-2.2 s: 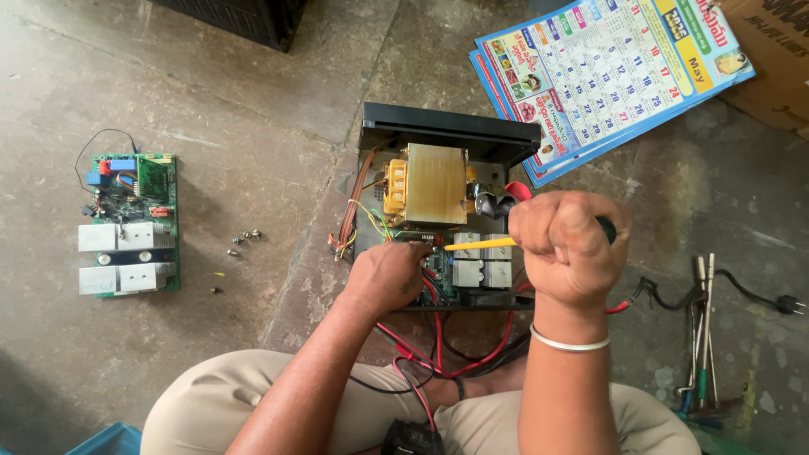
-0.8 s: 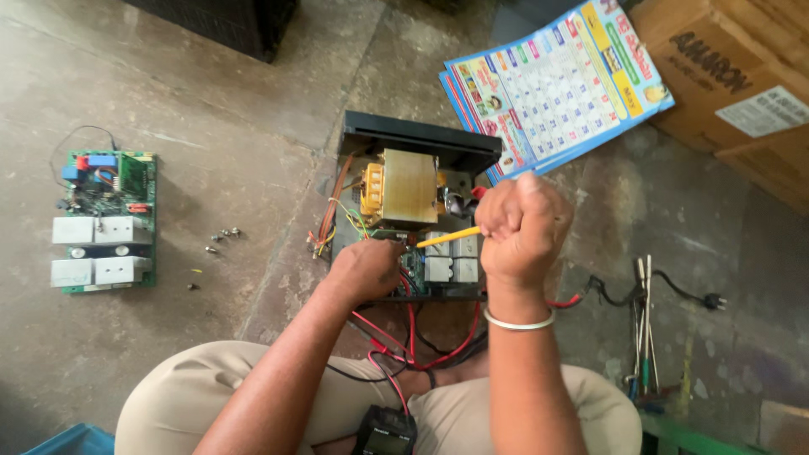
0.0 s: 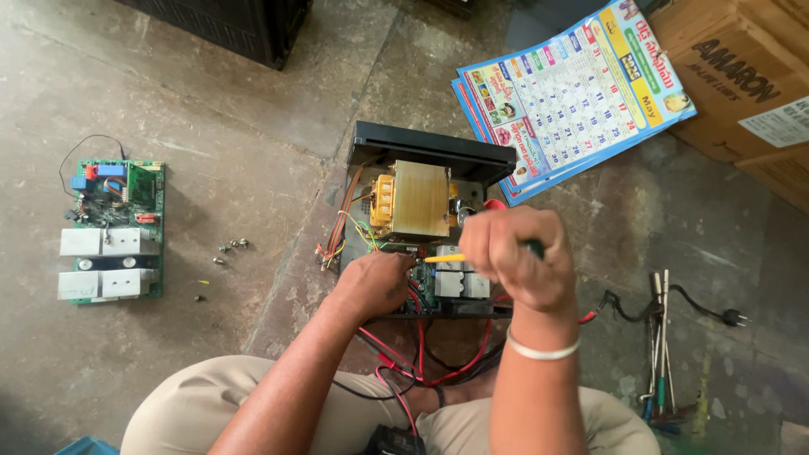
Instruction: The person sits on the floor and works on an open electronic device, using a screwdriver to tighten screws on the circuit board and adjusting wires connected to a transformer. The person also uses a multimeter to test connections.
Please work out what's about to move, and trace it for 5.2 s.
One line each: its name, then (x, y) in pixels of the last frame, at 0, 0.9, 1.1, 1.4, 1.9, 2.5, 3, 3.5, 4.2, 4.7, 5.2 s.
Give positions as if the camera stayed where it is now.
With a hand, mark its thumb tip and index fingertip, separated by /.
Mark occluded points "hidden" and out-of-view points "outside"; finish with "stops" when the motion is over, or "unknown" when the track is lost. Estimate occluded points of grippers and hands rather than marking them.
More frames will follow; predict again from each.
screwdriver with yellow shaft and green handle: (463, 257) (451, 248) (429, 248) (393, 257) hidden (710, 269) (573, 265) (530, 279) (534, 276) (490, 337) (500, 240)
thin yellow and green wires: (363, 233) (363, 233) (363, 233) (363, 233) (363, 233) (363, 233) (363, 233) (363, 233) (363, 233) (360, 217) (386, 262)
left hand: (400, 275)/(410, 270) (398, 272)/(407, 262) (398, 271)/(405, 263) (399, 272)/(406, 262) (406, 275)/(400, 274) (423, 273)/(421, 264) (421, 278)/(430, 277) (414, 278)/(413, 273) (413, 283)/(412, 272) (404, 247)/(404, 246) (382, 249)/(383, 237)
right hand: (513, 235)/(520, 265) (550, 193)/(528, 249) (555, 191)/(529, 245) (567, 186)/(534, 239) (720, 259)/(673, 308) (638, 290)/(633, 325) (567, 285)/(567, 315) (592, 305)/(538, 318) (563, 264)/(544, 298) (559, 314)/(504, 296) (536, 245)/(517, 248)

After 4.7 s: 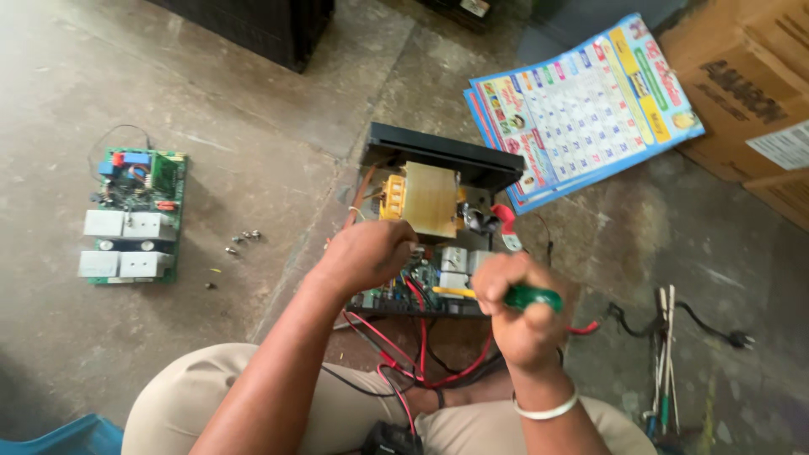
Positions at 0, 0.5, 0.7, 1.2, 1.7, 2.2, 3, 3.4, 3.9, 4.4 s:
screwdriver with yellow shaft and green handle: (480, 294) (494, 207) (548, 234) (613, 268) (565, 292) (473, 287) stops
thin yellow and green wires: (365, 216) (389, 261) (386, 254) (374, 244) (373, 243) (380, 262) (385, 262) (391, 265) (390, 253) (383, 242)
left hand: (407, 246)/(407, 246) (385, 247)/(387, 236) (374, 242)/(372, 240) (370, 279)/(376, 258) (371, 265)/(371, 265) (366, 255)/(383, 249) (360, 251)/(372, 244) (369, 262)/(380, 254) (382, 258)/(386, 250) (367, 273)/(383, 258)
right hand: (552, 309)/(501, 293) (533, 246)/(516, 249) (532, 251)/(525, 260) (574, 246)/(577, 248) (532, 271)/(546, 276) (538, 270)/(537, 278) (424, 304)/(422, 288) (408, 302)/(404, 274) (379, 279)/(385, 250) (386, 262)/(397, 257)

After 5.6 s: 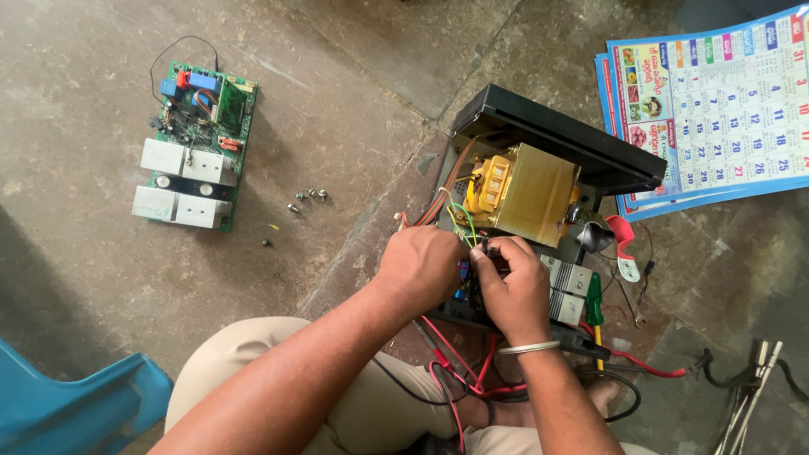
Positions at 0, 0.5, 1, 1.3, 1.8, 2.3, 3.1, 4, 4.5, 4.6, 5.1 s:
left hand: (451, 264)/(449, 265) (449, 277)/(445, 273) (455, 277)/(445, 274) (456, 278)/(448, 274) (455, 265)/(450, 267) (453, 263)/(449, 262) (444, 280)/(444, 270) (437, 246)/(439, 244) (430, 248)/(434, 245) (430, 253)/(437, 249) (436, 233)/(435, 234)
right hand: (477, 252)/(485, 248) (478, 251)/(485, 247) (476, 252)/(486, 247) (477, 253)/(486, 249) (477, 253)/(487, 247) (476, 253)/(485, 248) (529, 271)/(522, 264) (495, 267)/(499, 264) stops

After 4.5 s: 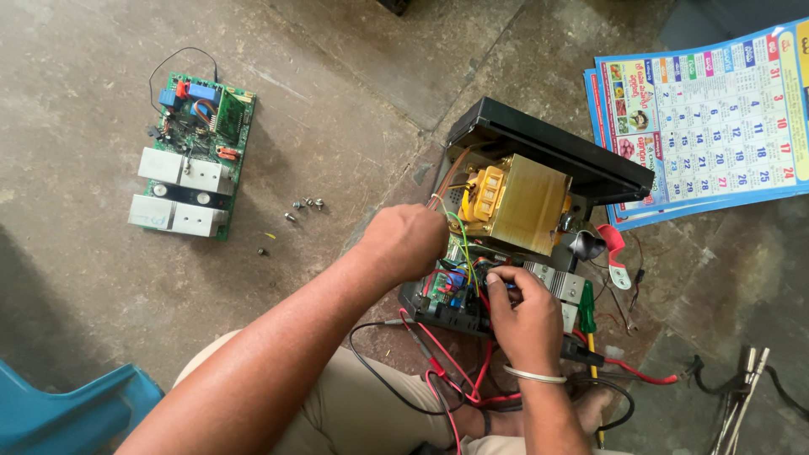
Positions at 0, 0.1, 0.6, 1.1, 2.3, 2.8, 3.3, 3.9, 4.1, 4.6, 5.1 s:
thin yellow and green wires: (461, 236) (461, 236) (462, 239) (461, 237) (460, 236) (460, 233) (460, 233) (461, 235) (461, 234) (462, 235) (467, 254)
left hand: (426, 256)/(430, 253) (426, 261)/(434, 257) (432, 241)/(431, 242) (430, 252)/(431, 251) (439, 277)/(441, 270) (446, 274)/(445, 267) (442, 276)/(443, 267) (441, 279)/(443, 268) (442, 276)/(444, 268) (443, 277)/(445, 267) (438, 266)/(441, 258)

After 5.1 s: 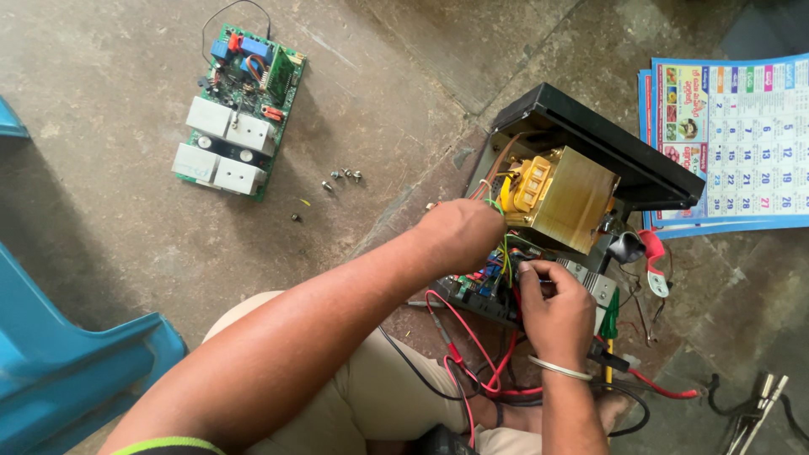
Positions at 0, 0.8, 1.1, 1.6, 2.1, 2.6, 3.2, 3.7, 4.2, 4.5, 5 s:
thin yellow and green wires: (504, 246) (506, 248) (510, 247) (510, 232) (507, 233) (503, 226) (504, 214) stops
left hand: (472, 256)/(477, 248) (484, 236)/(482, 240) (484, 238)/(483, 242) (497, 254)/(500, 250) (475, 241)/(489, 236) (467, 245)/(466, 245) (455, 236)/(467, 231) (455, 228)/(464, 203) (457, 249)/(458, 248) (460, 238)/(480, 230) (465, 251)/(470, 236)
right hand: (525, 266)/(529, 267) (526, 266)/(531, 267) (527, 267)/(532, 267) (526, 265)/(530, 266) (531, 266)/(534, 262) (543, 279)/(530, 267) (604, 304)/(591, 290) (567, 300)/(556, 287) (603, 293)/(592, 279) (644, 292)/(635, 278) (587, 297)/(574, 284)

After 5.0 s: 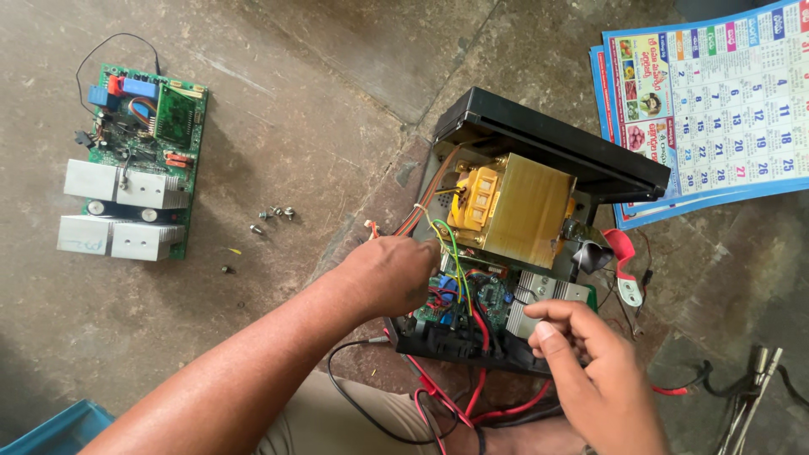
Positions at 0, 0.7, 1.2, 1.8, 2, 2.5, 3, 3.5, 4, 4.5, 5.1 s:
left hand: (417, 284)/(421, 266) (432, 268)/(424, 275) (441, 265)/(429, 263) (390, 278)/(383, 278) (370, 277)/(361, 279) (396, 280)/(393, 281) (385, 268)/(385, 272) (413, 275)/(415, 281) (411, 291)/(410, 289) (419, 306)/(416, 301) (431, 304)/(436, 298)
right hand: (544, 329)/(530, 313) (517, 319)/(507, 303) (506, 308)/(494, 294) (532, 300)/(518, 289) (527, 300)/(513, 290) (491, 296)/(477, 286) (499, 291)/(485, 280) (507, 299)/(491, 287) (502, 297)/(488, 286) stops

